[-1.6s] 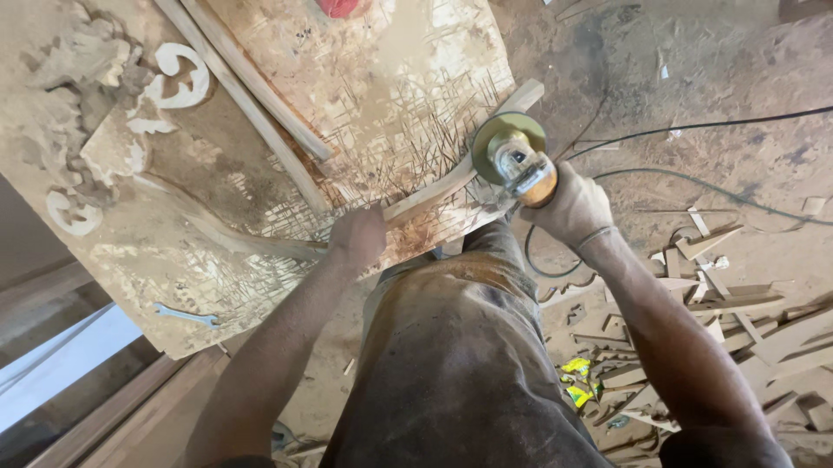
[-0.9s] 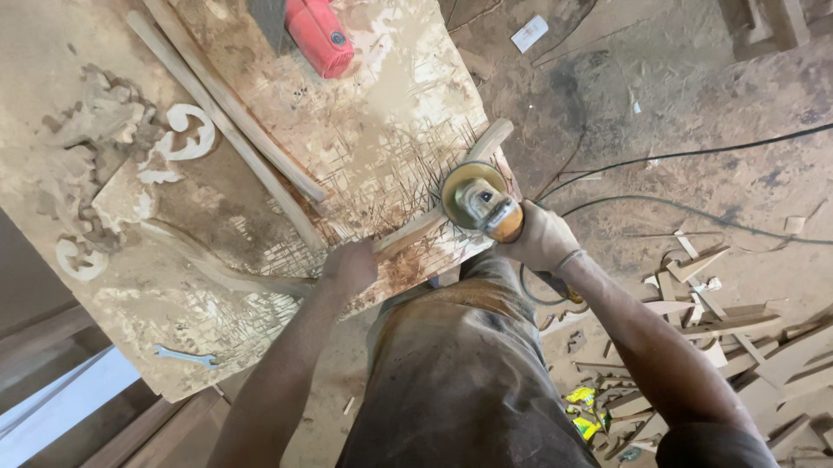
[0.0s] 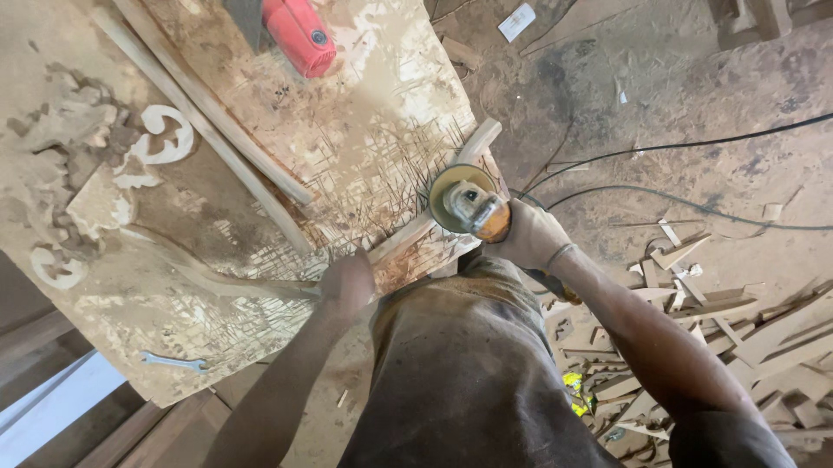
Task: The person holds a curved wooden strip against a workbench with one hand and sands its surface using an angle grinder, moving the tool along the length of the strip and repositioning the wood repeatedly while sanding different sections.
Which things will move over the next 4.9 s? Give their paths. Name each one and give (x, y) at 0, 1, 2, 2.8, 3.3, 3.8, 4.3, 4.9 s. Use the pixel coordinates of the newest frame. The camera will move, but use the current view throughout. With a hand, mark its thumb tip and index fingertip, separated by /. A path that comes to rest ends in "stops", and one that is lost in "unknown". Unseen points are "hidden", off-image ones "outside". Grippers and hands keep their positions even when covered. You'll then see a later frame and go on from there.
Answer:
orange angle grinder: (491, 221) (507, 207) (551, 242) (476, 247) (496, 243) (482, 233) (485, 247) (513, 216)
curved wooden strip: (424, 224) (435, 214) (452, 202) (463, 191) (436, 220) (470, 180) (426, 222) (441, 202)
left hand: (362, 272)/(355, 257) (372, 272)/(360, 257) (385, 270)/(382, 242) (413, 264)/(386, 260) (385, 255)/(383, 252) (379, 259)/(377, 256) (382, 255)/(379, 250) (368, 258)/(368, 240)
right hand: (487, 247)/(505, 218) (501, 235)/(521, 214) (532, 259)/(535, 244) (463, 276)/(474, 258) (476, 270)/(491, 249) (471, 265)/(481, 245) (468, 276)/(480, 246) (496, 245)/(525, 219)

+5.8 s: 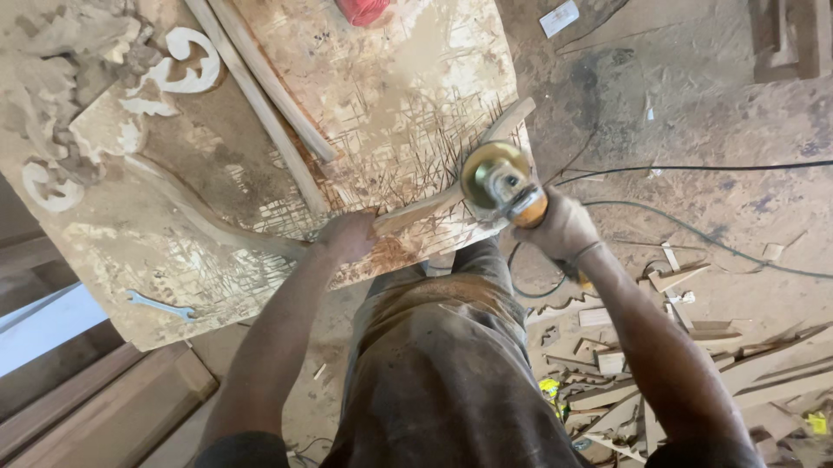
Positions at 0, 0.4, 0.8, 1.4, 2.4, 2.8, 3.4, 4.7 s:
orange angle grinder: (527, 208) (534, 188) (566, 166) (514, 226) (638, 208) (586, 237) (536, 232) (603, 167)
curved wooden strip: (449, 196) (445, 198) (446, 202) (436, 209) (471, 183) (464, 210) (458, 222) (465, 209)
left hand: (377, 236)/(369, 221) (374, 240)/(366, 224) (369, 249)/(365, 239) (369, 243)/(363, 223) (415, 225)/(404, 206) (400, 233)/(396, 217) (401, 228)/(394, 223) (390, 226)/(391, 219)
right hand: (515, 231)/(531, 207) (521, 213)/(532, 188) (549, 192)/(565, 162) (507, 249)/(522, 211) (617, 219)/(620, 205) (561, 256)/(567, 235) (520, 263)/(535, 237) (580, 203)/(607, 183)

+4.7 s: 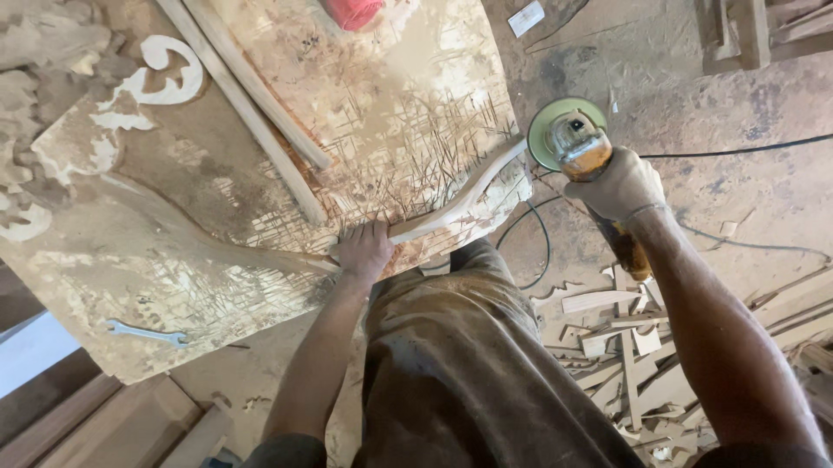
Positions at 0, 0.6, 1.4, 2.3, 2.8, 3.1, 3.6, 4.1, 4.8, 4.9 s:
orange angle grinder: (587, 160) (535, 200) (551, 204) (558, 180) (557, 188) (527, 213) (578, 161) (547, 211) (529, 221) (526, 222)
curved wooden strip: (456, 208) (445, 222) (440, 213) (444, 217) (447, 219) (442, 227) (452, 213) (446, 216) (437, 223) (434, 227)
left hand: (382, 230)/(382, 223) (383, 237)/(380, 231) (382, 242)/(371, 232) (387, 242)/(373, 233) (392, 226)/(379, 237) (393, 229)/(379, 242) (394, 224)/(380, 238) (385, 230)/(372, 239) stops
right hand: (569, 195)/(591, 175) (531, 236)/(533, 208) (536, 230)/(547, 209) (543, 213)/(551, 189) (538, 223)/(547, 201) (524, 247)/(526, 220) (561, 196)/(575, 177) (532, 237)/(542, 217) (521, 251)/(529, 234) (521, 255)/(528, 236)

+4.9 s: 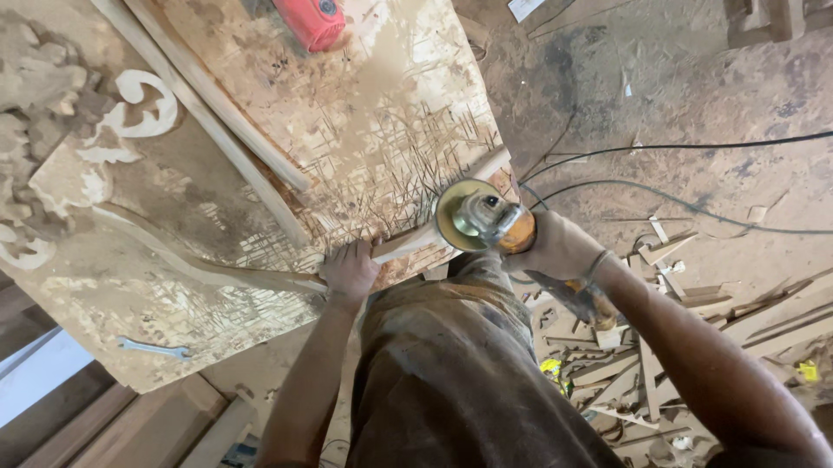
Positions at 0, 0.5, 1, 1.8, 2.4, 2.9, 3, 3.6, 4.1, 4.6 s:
orange angle grinder: (515, 231) (575, 154) (510, 241) (522, 224) (557, 177) (620, 230) (642, 245) (694, 255) (535, 238) (537, 226)
curved wooden strip: (427, 234) (442, 224) (427, 230) (431, 221) (427, 212) (444, 211) (445, 223) (443, 222) stops
left hand: (379, 240)/(366, 251) (384, 234)/(370, 250) (377, 240)/(367, 242) (378, 248)/(365, 239) (378, 254)/(356, 243) (391, 250)/(383, 229) (401, 254)/(394, 231) (398, 255)/(383, 230) (386, 249)/(379, 229) (382, 253)/(379, 236)
right hand: (509, 267)/(519, 245) (564, 193)/(585, 175) (496, 272)/(505, 248) (501, 255)/(514, 224) (540, 203)/(564, 177) (597, 235)/(605, 217) (620, 251)/(626, 236) (675, 259)/(681, 242) (517, 265)/(532, 238) (521, 251)/(538, 216)

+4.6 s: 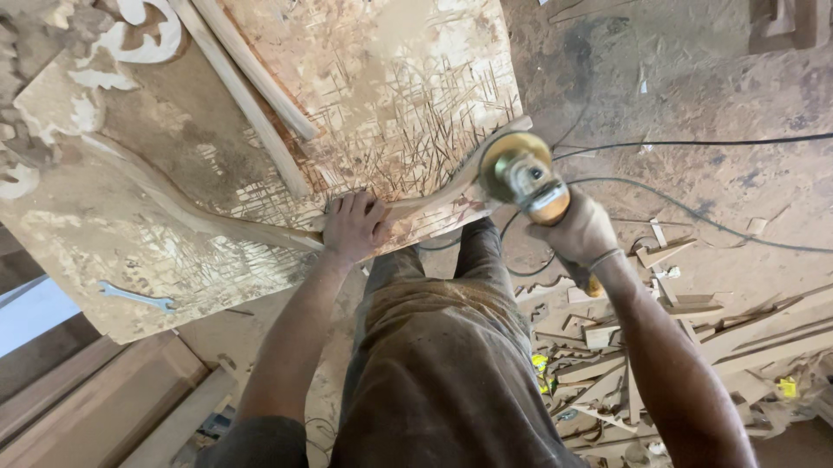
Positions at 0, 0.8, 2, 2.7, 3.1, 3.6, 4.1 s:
orange angle grinder: (548, 204) (692, 205) (616, 199) (489, 172) (537, 136) (556, 115) (559, 111)
curved wooden strip: (446, 192) (410, 188) (418, 127) (422, 165) (429, 158) (433, 152) (436, 150)
left hand: (384, 223)/(382, 204) (479, 125)/(471, 107) (378, 193)/(354, 175) (392, 215)/(376, 237) (395, 225)/(380, 241) stops
right hand: (529, 228)/(549, 195) (672, 207)/(676, 194) (593, 213)/(602, 191) (477, 201)/(494, 177) (512, 172)/(535, 158) (525, 151)/(547, 140) (532, 146)/(558, 139)

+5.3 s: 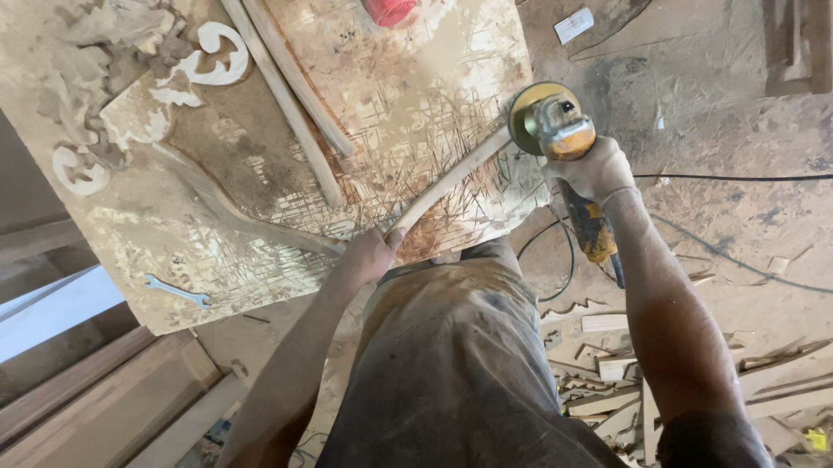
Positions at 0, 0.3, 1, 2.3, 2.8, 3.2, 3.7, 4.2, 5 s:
orange angle grinder: (570, 146) (496, 201) (506, 206) (624, 177) (590, 228) (575, 215) (479, 193) (488, 189) (614, 188)
curved wooden strip: (453, 178) (435, 194) (440, 189) (450, 160) (452, 157) (456, 151) (428, 165) (431, 165) (454, 148)
left hand: (401, 229)/(386, 252) (400, 228)/(382, 248) (397, 232)/(377, 251) (400, 235)/(373, 215) (414, 225)/(393, 215) (417, 218)/(399, 207) (411, 228)/(399, 217) stops
right hand: (543, 173)/(566, 163) (487, 221)/(513, 195) (493, 225)/(517, 200) (598, 186)/(605, 175) (568, 238)/(572, 223) (547, 228)/(554, 213) (464, 215)/(481, 197) (468, 213)/(488, 195) (589, 191)/(598, 177)

